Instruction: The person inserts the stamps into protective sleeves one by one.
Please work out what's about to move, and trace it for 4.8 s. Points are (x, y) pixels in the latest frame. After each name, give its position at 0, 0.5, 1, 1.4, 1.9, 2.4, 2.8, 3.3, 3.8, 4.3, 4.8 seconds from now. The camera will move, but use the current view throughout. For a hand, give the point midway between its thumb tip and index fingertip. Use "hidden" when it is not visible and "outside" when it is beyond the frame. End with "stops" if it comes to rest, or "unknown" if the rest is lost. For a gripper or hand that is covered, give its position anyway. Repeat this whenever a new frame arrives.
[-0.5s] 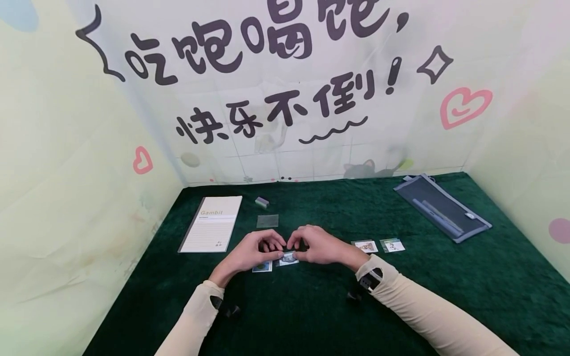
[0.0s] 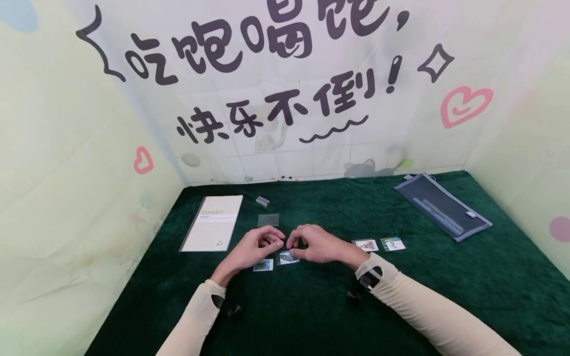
blue-green stamp: (264, 265) (264, 265) (263, 264) (264, 264) (265, 264) (277, 237) (327, 217) (330, 215) (330, 214) (327, 220) (325, 223)
clear plastic sleeve: (269, 220) (269, 220) (270, 220) (269, 220) (267, 223) (266, 212) (297, 215) (305, 220) stops
left hand: (283, 242) (268, 219) (267, 216) (267, 218) (267, 220) (273, 214) (297, 215) (306, 220) (311, 223) stops
right hand: (289, 254) (268, 263) (261, 260) (261, 261) (261, 265) (275, 238) (321, 216) (327, 212) (327, 211) (324, 217) (323, 222)

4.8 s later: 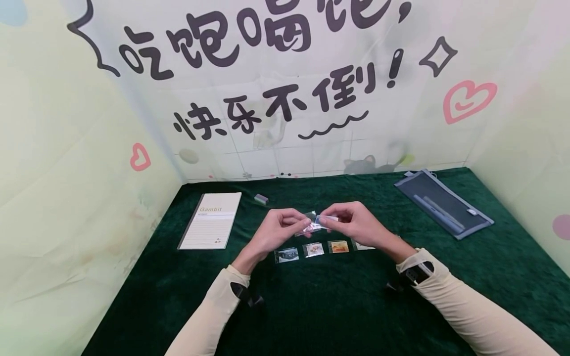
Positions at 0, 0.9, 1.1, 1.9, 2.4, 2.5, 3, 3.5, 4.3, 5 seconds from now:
blue-green stamp: (324, 222) (326, 226) (320, 219) (325, 209) (324, 209) (323, 210) (322, 212) stops
clear plastic sleeve: (306, 222) (304, 220) (298, 215) (301, 216) (301, 215) (301, 216) (299, 213) stops
left hand: (310, 222) (312, 221) (308, 217) (306, 215) (306, 214) (305, 213) (306, 213) (305, 212) (307, 214) (306, 209)
right hand: (322, 220) (323, 222) (323, 217) (329, 208) (328, 208) (328, 209) (326, 211) (326, 212) (325, 215) (323, 216)

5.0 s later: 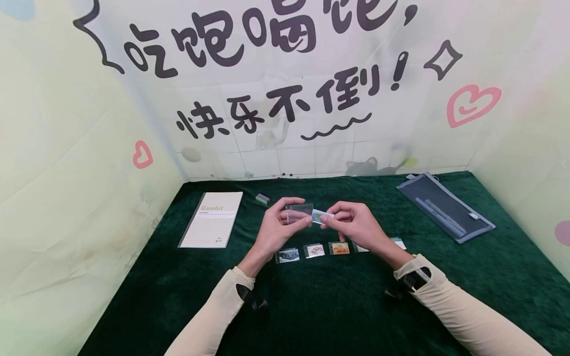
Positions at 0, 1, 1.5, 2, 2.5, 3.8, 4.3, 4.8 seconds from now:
blue-green stamp: (322, 218) (323, 218) (320, 221) (318, 221) (316, 221) (314, 224) (309, 226) (270, 237)
clear plastic sleeve: (299, 213) (299, 217) (301, 220) (302, 221) (303, 221) (308, 224) (306, 226) (267, 237)
left hand: (308, 210) (309, 216) (311, 217) (311, 217) (312, 218) (313, 221) (307, 223) (271, 231)
right hand: (325, 218) (326, 218) (324, 220) (325, 218) (324, 220) (322, 224) (315, 227) (276, 232)

